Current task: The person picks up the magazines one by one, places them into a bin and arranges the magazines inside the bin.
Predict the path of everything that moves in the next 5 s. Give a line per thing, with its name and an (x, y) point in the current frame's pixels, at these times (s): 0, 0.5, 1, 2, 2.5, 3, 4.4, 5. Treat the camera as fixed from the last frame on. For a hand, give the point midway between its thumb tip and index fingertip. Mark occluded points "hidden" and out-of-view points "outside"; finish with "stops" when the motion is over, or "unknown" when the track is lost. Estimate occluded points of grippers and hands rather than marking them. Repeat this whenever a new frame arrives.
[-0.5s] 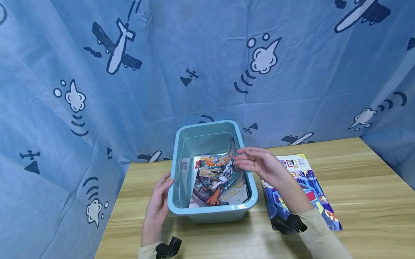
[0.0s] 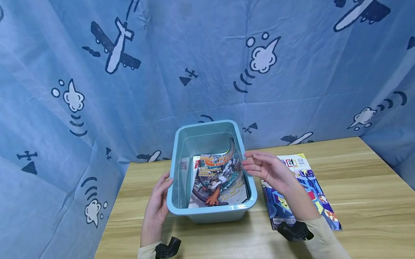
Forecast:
right hand: (256, 155) (263, 157) (267, 157) (278, 155) (281, 154) (285, 153) (292, 152) (296, 151)

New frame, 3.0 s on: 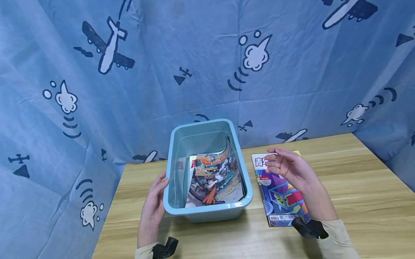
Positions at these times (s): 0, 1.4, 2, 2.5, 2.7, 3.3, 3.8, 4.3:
right hand: (279, 150) (287, 149) (290, 148) (295, 148) (297, 148) (305, 146) (316, 146) (320, 146)

